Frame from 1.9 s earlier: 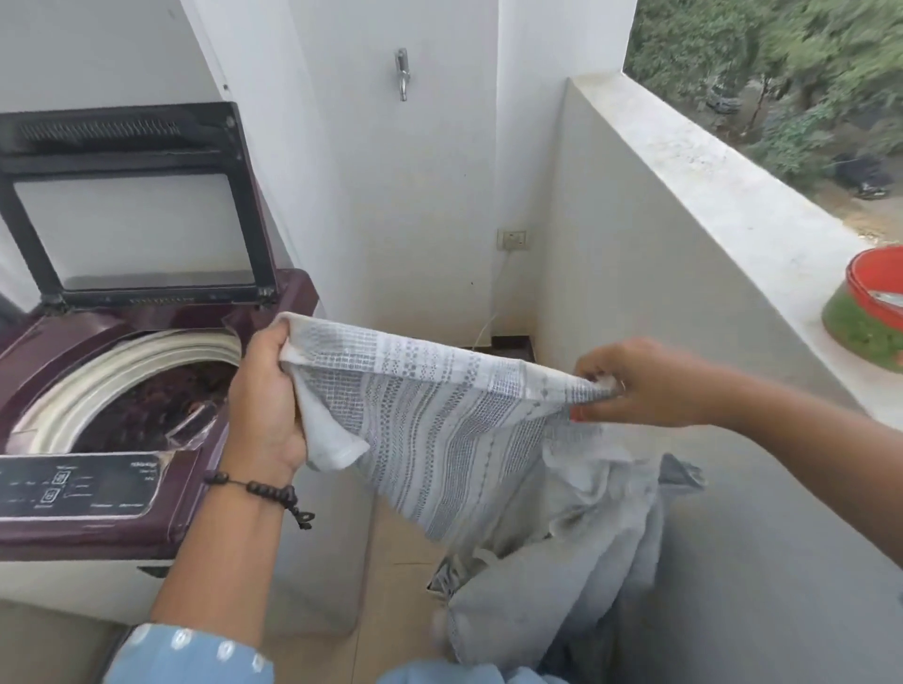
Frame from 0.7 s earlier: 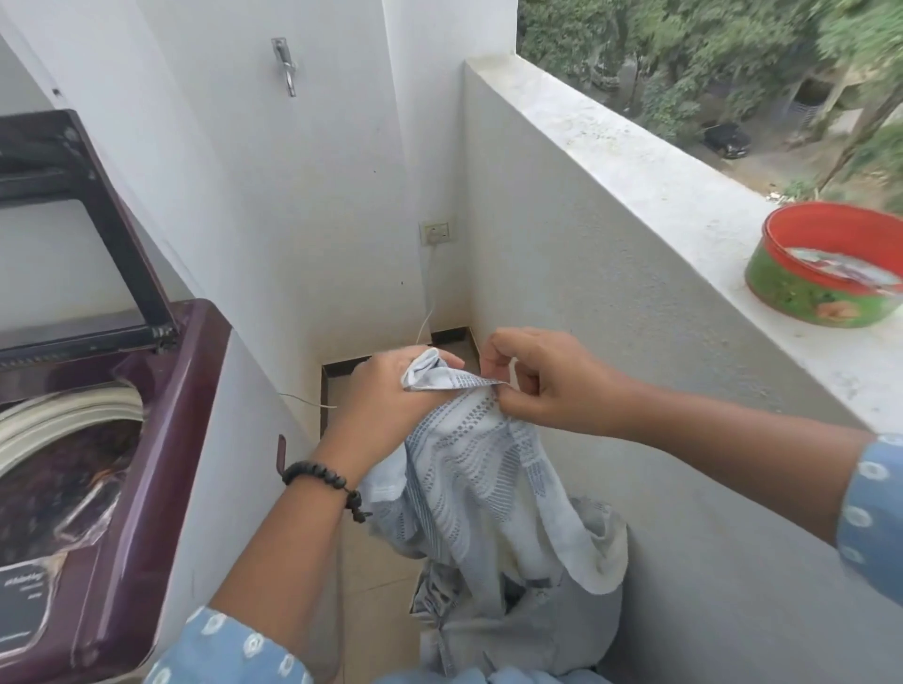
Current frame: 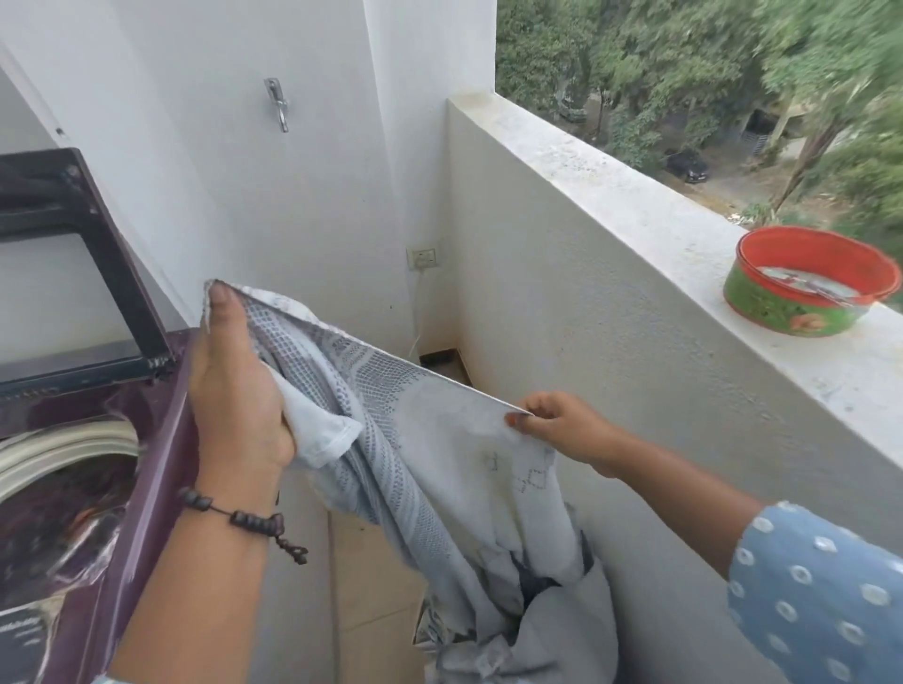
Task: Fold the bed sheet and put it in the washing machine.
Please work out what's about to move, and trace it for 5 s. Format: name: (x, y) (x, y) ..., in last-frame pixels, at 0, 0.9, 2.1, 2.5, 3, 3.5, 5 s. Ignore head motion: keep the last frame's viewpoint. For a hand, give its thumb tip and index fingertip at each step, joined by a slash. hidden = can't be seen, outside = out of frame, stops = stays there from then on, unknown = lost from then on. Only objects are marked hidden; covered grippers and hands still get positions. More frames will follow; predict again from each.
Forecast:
grey patterned bed sheet: (451, 487) (458, 501) (434, 500) (468, 509) (438, 449) (433, 442) (443, 461)
left hand: (212, 279)/(258, 289) (380, 291)/(383, 306) (372, 296)/(384, 318) (485, 400)/(495, 382) (407, 278)/(409, 272) (373, 257)/(374, 250) (383, 292)/(389, 297)
right hand: (505, 416)/(517, 434) (456, 507)/(470, 501) (477, 500)/(484, 509) (481, 331)/(484, 348) (448, 493)/(498, 463) (459, 475)/(467, 488) (515, 427)/(502, 445)

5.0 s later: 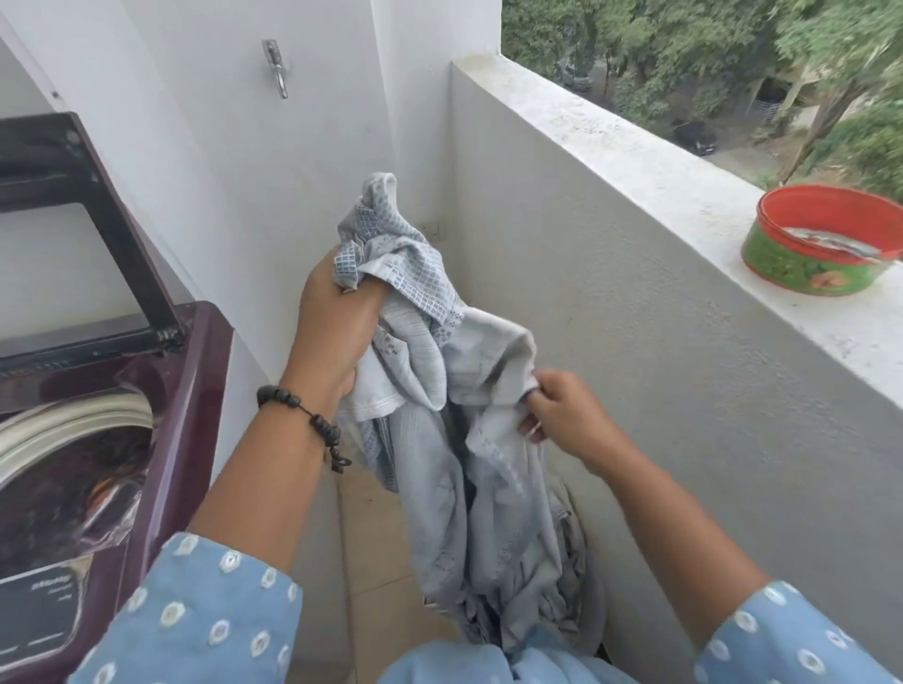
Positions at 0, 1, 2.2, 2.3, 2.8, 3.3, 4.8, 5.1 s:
grey patterned bed sheet: (459, 423) (486, 382) (550, 411) (554, 396) (575, 393) (594, 465) (603, 446) (535, 391)
left hand: (398, 253)/(405, 257) (454, 231)/(461, 234) (555, 305)/(483, 196) (524, 271)/(457, 177) (528, 311)/(433, 251) (582, 413)/(553, 265) (556, 335)/(534, 279) (429, 273)/(438, 226)
right hand: (527, 392)/(514, 409) (446, 471)/(457, 361) (556, 395)/(546, 271) (560, 422)/(548, 297) (580, 359)/(569, 323) (556, 386)/(536, 334) (600, 392)/(563, 280) (566, 480)/(533, 344)

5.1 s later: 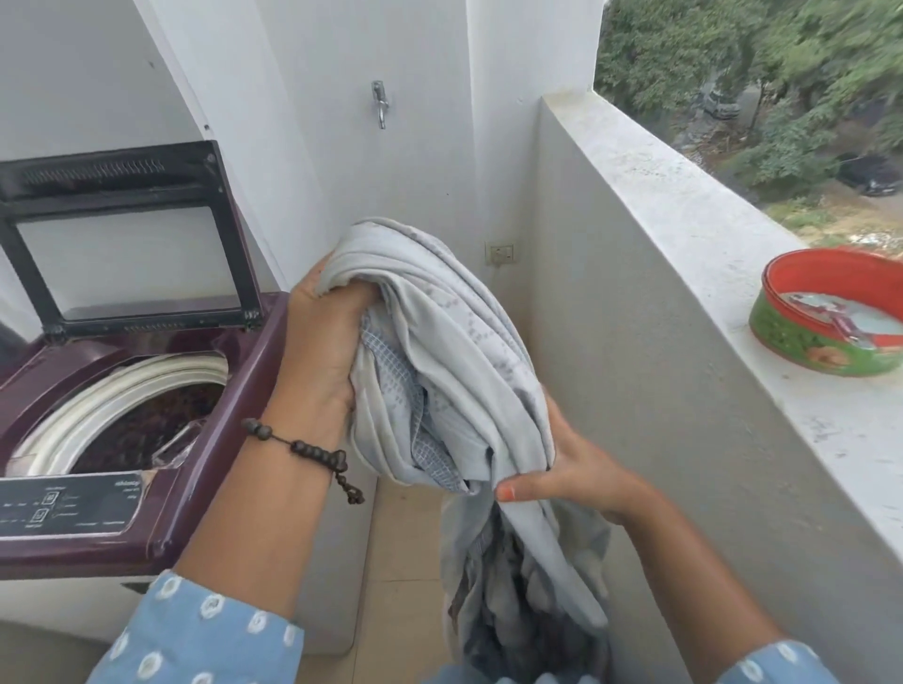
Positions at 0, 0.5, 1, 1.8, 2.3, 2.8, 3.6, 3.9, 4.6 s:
grey patterned bed sheet: (473, 409) (502, 433) (515, 513) (461, 430) (488, 480) (469, 453) (443, 395) (433, 370) (485, 400)
left hand: (388, 292)/(394, 255) (418, 372)/(380, 307) (546, 471)/(534, 361) (426, 332)/(385, 301) (474, 483)/(480, 286) (465, 413)/(476, 333) (360, 402)/(376, 296) (351, 299)/(325, 242) (400, 446)/(331, 324)
right hand: (494, 498)/(501, 369) (575, 405)/(556, 373) (533, 441)/(520, 408) (500, 475)/(496, 399) (520, 464)/(500, 394) (520, 495)/(513, 363) (558, 358)/(555, 333) (499, 413)/(504, 317) (539, 344)/(534, 321)

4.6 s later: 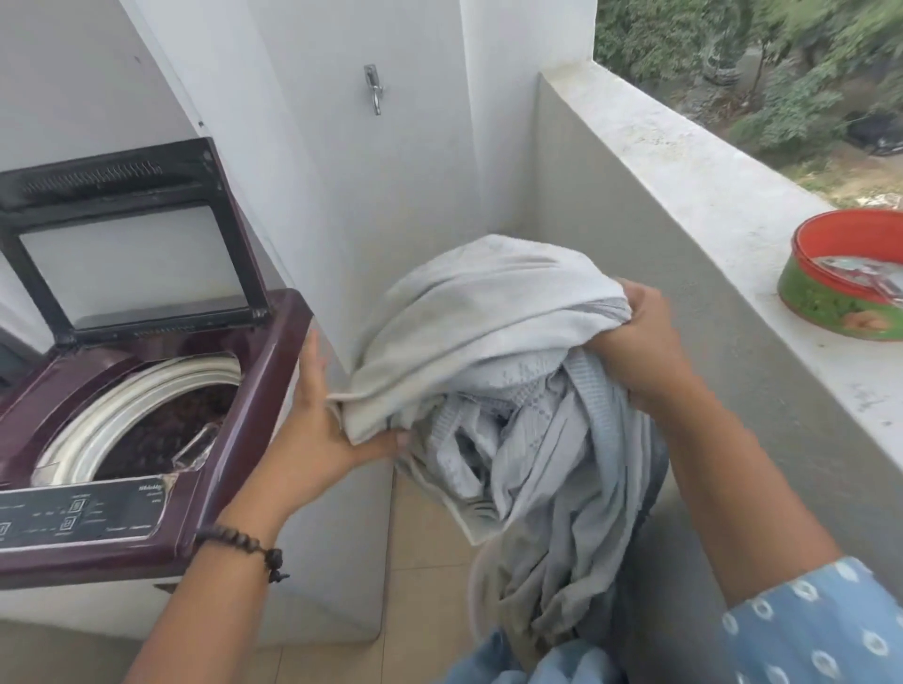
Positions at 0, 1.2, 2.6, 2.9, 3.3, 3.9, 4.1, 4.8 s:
grey patterned bed sheet: (508, 388) (490, 391) (473, 399) (513, 420) (537, 431) (483, 369) (444, 340) (519, 412)
left hand: (423, 438)/(344, 318) (412, 351)/(354, 289) (387, 359)/(350, 307) (433, 461)/(403, 392) (512, 494)/(453, 309) (422, 288)/(394, 231) (353, 247)/(313, 213) (496, 498)/(392, 297)
right hand: (560, 327)/(554, 303) (567, 385)/(569, 325) (569, 408)/(562, 367) (592, 374)/(587, 350) (565, 383)/(544, 350) (570, 451)/(573, 317) (525, 444)/(528, 349) (525, 338)/(525, 322)

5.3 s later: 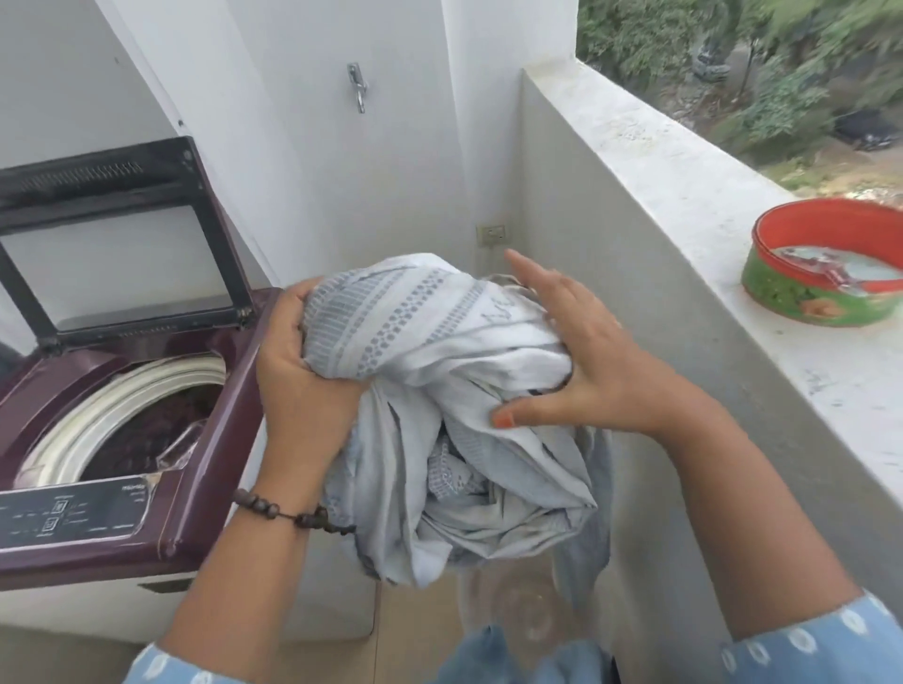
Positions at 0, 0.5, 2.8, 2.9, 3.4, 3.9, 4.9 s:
grey patterned bed sheet: (444, 416) (421, 388) outside outside (33, 510) (84, 487) outside
left hand: (395, 341)/(350, 288) (311, 331)/(320, 314) outside outside outside outside outside
right hand: (495, 415)/(507, 258) (511, 413)/(528, 334) (62, 456)/(97, 416) (57, 477)/(82, 444) (118, 447)/(126, 421) (132, 432)/(169, 424) (56, 305)/(57, 286)

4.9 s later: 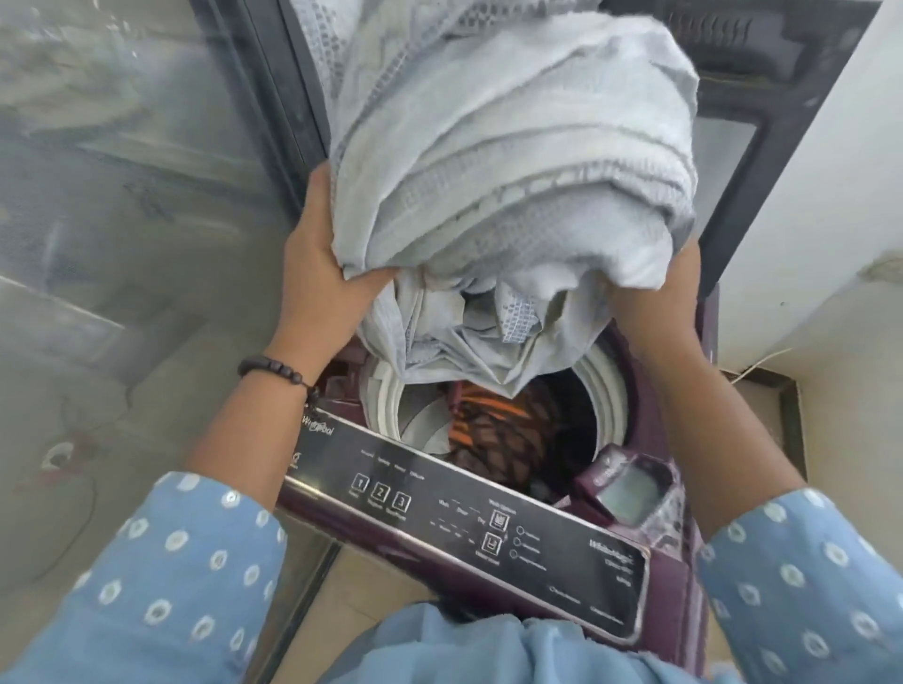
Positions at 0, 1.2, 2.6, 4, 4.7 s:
grey patterned bed sheet: (508, 197) (481, 366) (477, 398) (493, 414) (493, 414)
left hand: (416, 251)/(354, 163) (438, 359)/(442, 333) (455, 374)/(476, 341) (485, 349)/(481, 305) (539, 371)/(534, 312)
right hand: (605, 247)/(624, 218) (533, 388)/(539, 363) (467, 430)/(483, 413) (486, 362)/(508, 329) (556, 379)/(591, 330)

